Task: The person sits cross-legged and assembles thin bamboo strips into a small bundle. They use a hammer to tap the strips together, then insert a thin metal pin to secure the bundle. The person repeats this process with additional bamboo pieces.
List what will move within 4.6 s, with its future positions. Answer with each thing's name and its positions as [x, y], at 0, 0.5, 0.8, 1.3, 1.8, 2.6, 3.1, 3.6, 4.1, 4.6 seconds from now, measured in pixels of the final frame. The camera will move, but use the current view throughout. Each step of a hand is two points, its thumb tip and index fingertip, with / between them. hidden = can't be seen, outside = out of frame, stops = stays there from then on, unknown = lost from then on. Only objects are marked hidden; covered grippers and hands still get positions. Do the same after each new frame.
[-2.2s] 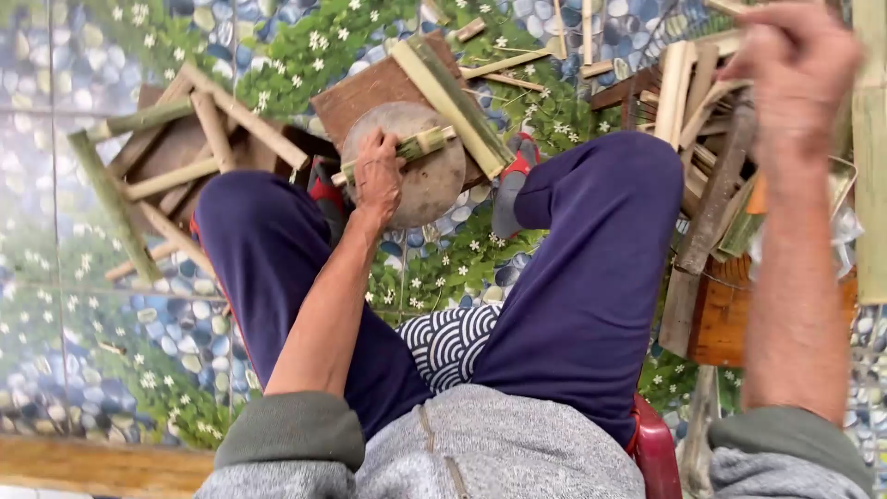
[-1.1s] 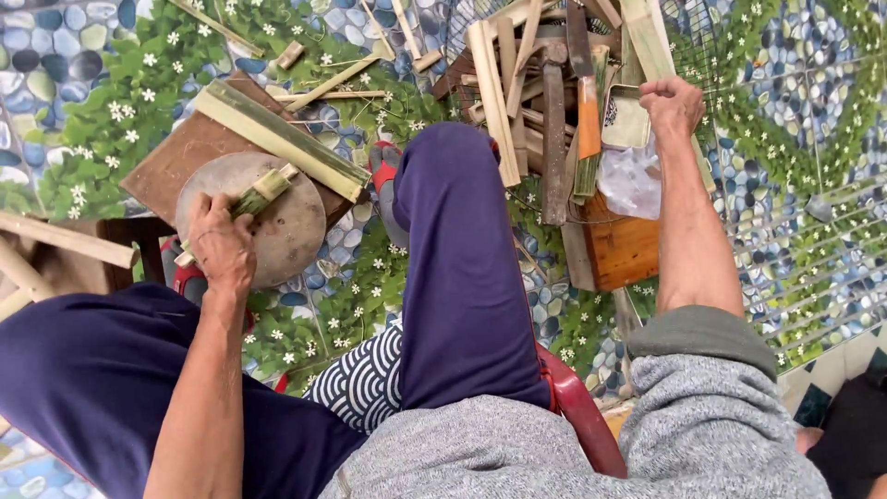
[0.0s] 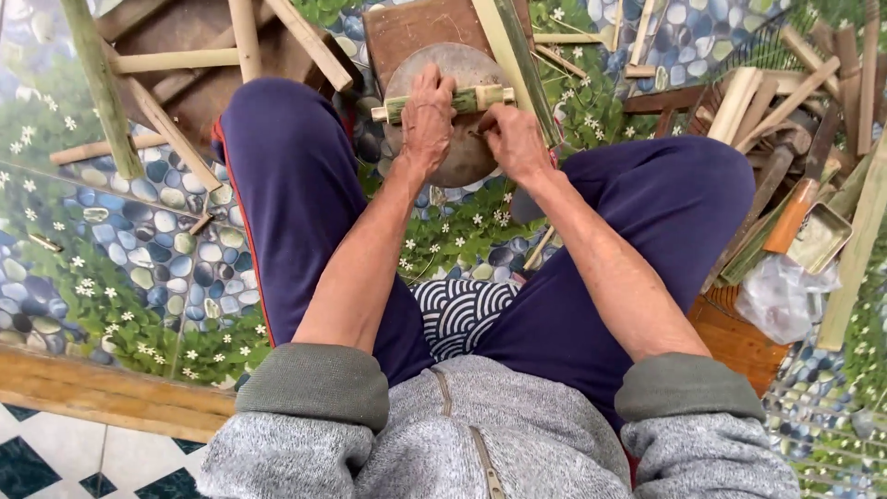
left hand: [444, 104]/[446, 99] [437, 109]/[446, 99] [436, 107]/[445, 100] [437, 105]/[446, 96] [438, 106]/[446, 98] [456, 107]/[456, 96] [454, 108]/[461, 93] [469, 103]/[470, 95] [459, 92]/[469, 89] [473, 87]/[467, 88]
right hand: [495, 132]/[482, 127] [491, 99]/[485, 86] [477, 89]/[476, 88] [480, 88]/[476, 89] [479, 92]/[474, 90] [474, 92]/[475, 95] [467, 99]/[475, 97] [474, 103]/[481, 91] [460, 90]/[470, 85] [787, 134]/[815, 126]

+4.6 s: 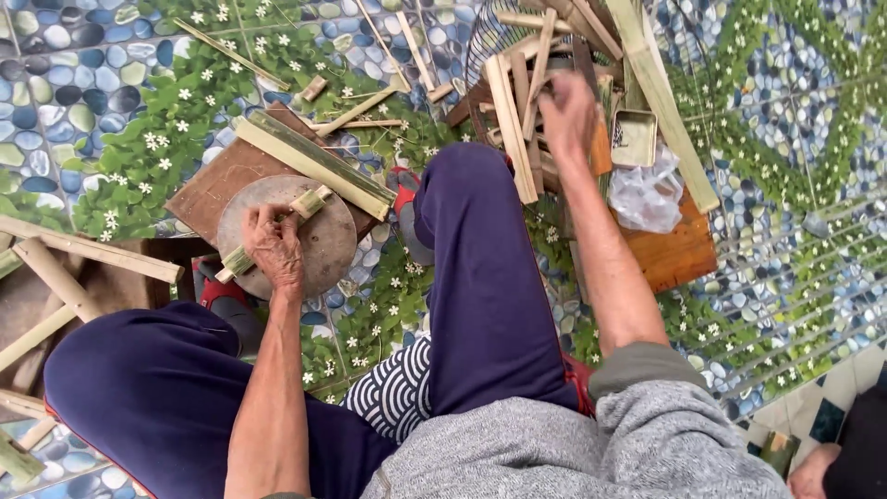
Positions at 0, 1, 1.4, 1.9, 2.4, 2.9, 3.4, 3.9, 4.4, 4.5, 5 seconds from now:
short green bamboo piece with pegged ends: [274, 234] [260, 245] [252, 251] [238, 264] [249, 257] [257, 252] [250, 257] stops
claw hammer with wooden handle: [571, 146] [449, 158] [350, 257] [356, 257] [356, 259] [355, 257] [356, 254] [351, 260] [358, 258] stops
left hand: [294, 208]/[289, 212] [286, 219]/[286, 219] [278, 229]/[276, 210] [257, 224]/[283, 221] [281, 222]/[284, 219] [295, 211]/[290, 217] [278, 219]/[285, 219] [280, 221]/[284, 222] [282, 221]/[282, 222] [288, 222]/[284, 219] [289, 216]/[286, 218]
right hand: [540, 97]/[553, 80] [426, 161]/[422, 102] [320, 256]/[311, 221] [327, 251]/[321, 216] [325, 252]/[319, 214] [326, 248]/[323, 214] [325, 243]/[326, 221] [319, 251]/[318, 223] [326, 249]/[326, 219] [326, 250]/[326, 215] [324, 249]/[333, 225]

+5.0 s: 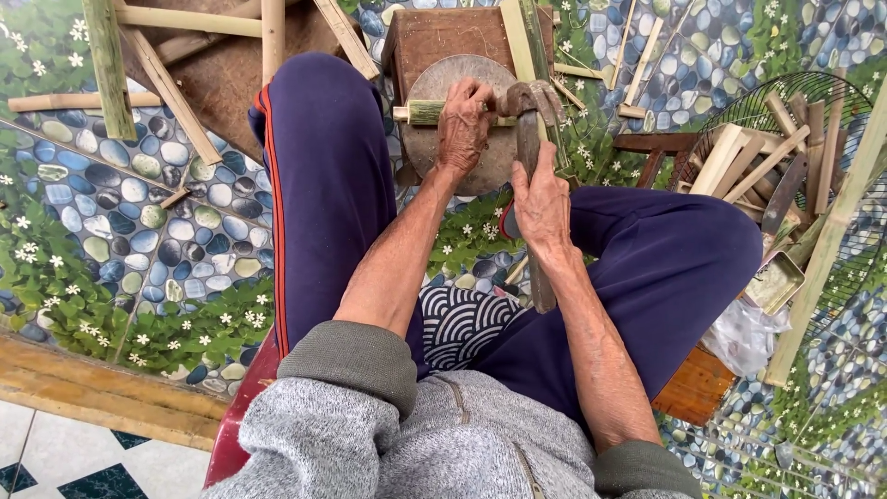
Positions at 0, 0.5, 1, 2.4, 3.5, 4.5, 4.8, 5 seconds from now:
claw hammer with wooden handle: [534, 191] [534, 190] [538, 184] [532, 188] [583, 146] [528, 102] stops
left hand: [490, 108]/[491, 109] [490, 110]/[491, 108] [485, 112]/[492, 105] [486, 105]/[487, 111] [503, 16]/[523, 6] [557, 39]/[535, 38] [546, 40]/[523, 38] [544, 39]/[521, 36]
right hand: [517, 161]/[535, 148] [517, 161]/[531, 148] [522, 154]/[532, 140] [513, 161]/[529, 141] [576, 102]/[578, 108] [499, 33]/[499, 36] [495, 26]/[491, 37] [494, 37]/[493, 43]

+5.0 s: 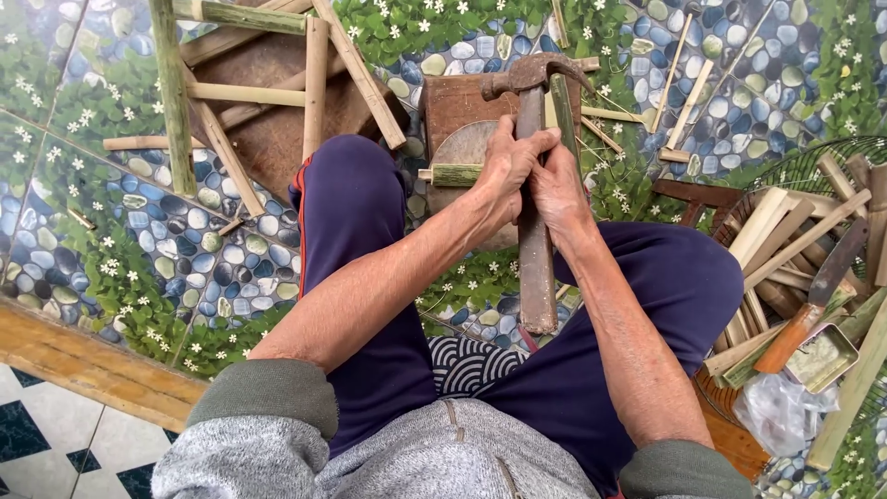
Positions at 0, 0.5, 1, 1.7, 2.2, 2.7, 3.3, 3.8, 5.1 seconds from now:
claw hammer with wooden handle: [534, 191] [535, 192] [535, 193] [538, 195] [539, 195] [541, 194] [520, 206] [524, 206] [640, 180]
left hand: [556, 132]/[536, 123] [556, 133]/[535, 122] [558, 132]/[536, 121] [555, 133]/[528, 120] [558, 131]/[530, 120] [554, 130]/[529, 120] [538, 132]/[518, 124] [543, 133]/[523, 126] [510, 192]/[504, 162]
right hand: [501, 139]/[504, 138] [505, 135]/[505, 139] [508, 133]/[506, 142] [498, 134]/[499, 146] [502, 140]/[503, 150] [516, 150]/[512, 148] [513, 143]/[510, 142] [546, 124]/[544, 123] [638, 143]/[654, 108]

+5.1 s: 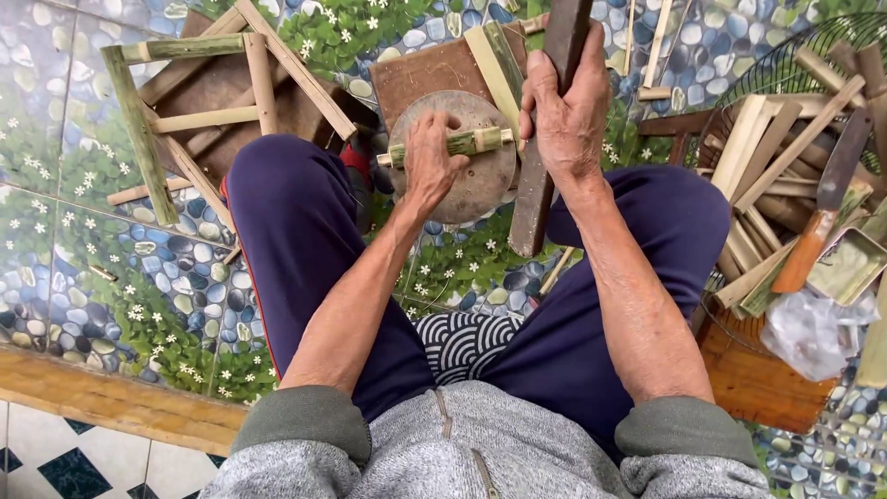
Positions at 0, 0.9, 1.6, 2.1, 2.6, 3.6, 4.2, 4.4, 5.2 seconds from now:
claw hammer with wooden handle: [552, 104] [542, 122] [533, 127] [531, 127] [527, 130] [544, 137] [541, 140] stops
left hand: [467, 161]/[453, 132] [468, 155]/[465, 139] [465, 153]/[465, 139] [470, 148]/[465, 138] [473, 143]/[468, 138] [471, 172]/[471, 174] [465, 174]/[467, 177] [450, 161]/[464, 158] [467, 131]/[466, 130]
right hand: [536, 66]/[543, 27] [521, 70]/[537, 29] [511, 81]/[524, 45] [510, 79]/[514, 55] [505, 85]/[509, 59] [524, 76]/[525, 115] [523, 82]/[519, 120] [521, 81]/[516, 119] [513, 79]/[513, 119]

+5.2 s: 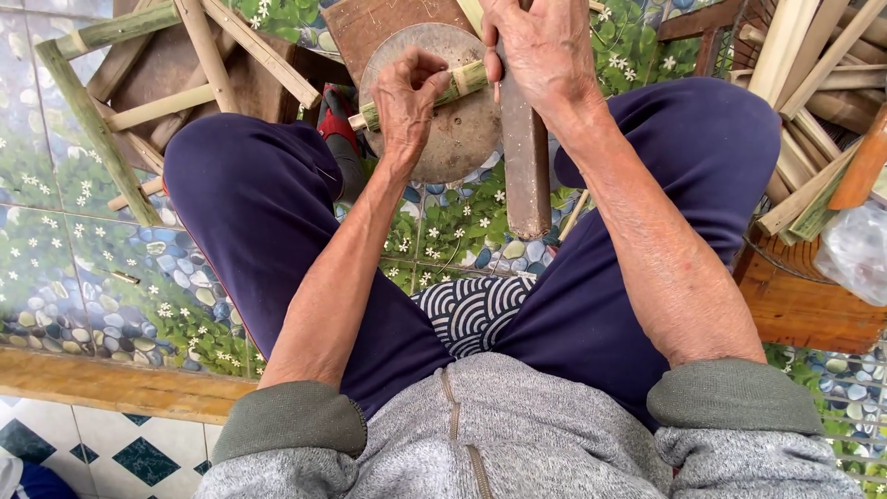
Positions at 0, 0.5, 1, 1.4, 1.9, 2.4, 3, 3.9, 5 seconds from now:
claw hammer with wooden handle: [518, 67] [523, 68] [524, 78] [522, 83] [518, 90] [519, 132] [507, 166] [504, 172] [506, 162]
left hand: [446, 70]/[444, 69] [454, 74]/[452, 73] [455, 73]/[453, 73] [455, 72]/[453, 74] [451, 80]/[450, 84] [444, 83]/[445, 86] [449, 87]/[444, 95] stops
right hand: outside/[487, 45] outside/[491, 49] [494, 21]/[486, 49] [492, 22]/[482, 51] [484, 31]/[486, 33] [490, 96]/[499, 83] [482, 149]/[500, 117] [481, 151]/[491, 123] [483, 142]/[496, 110]

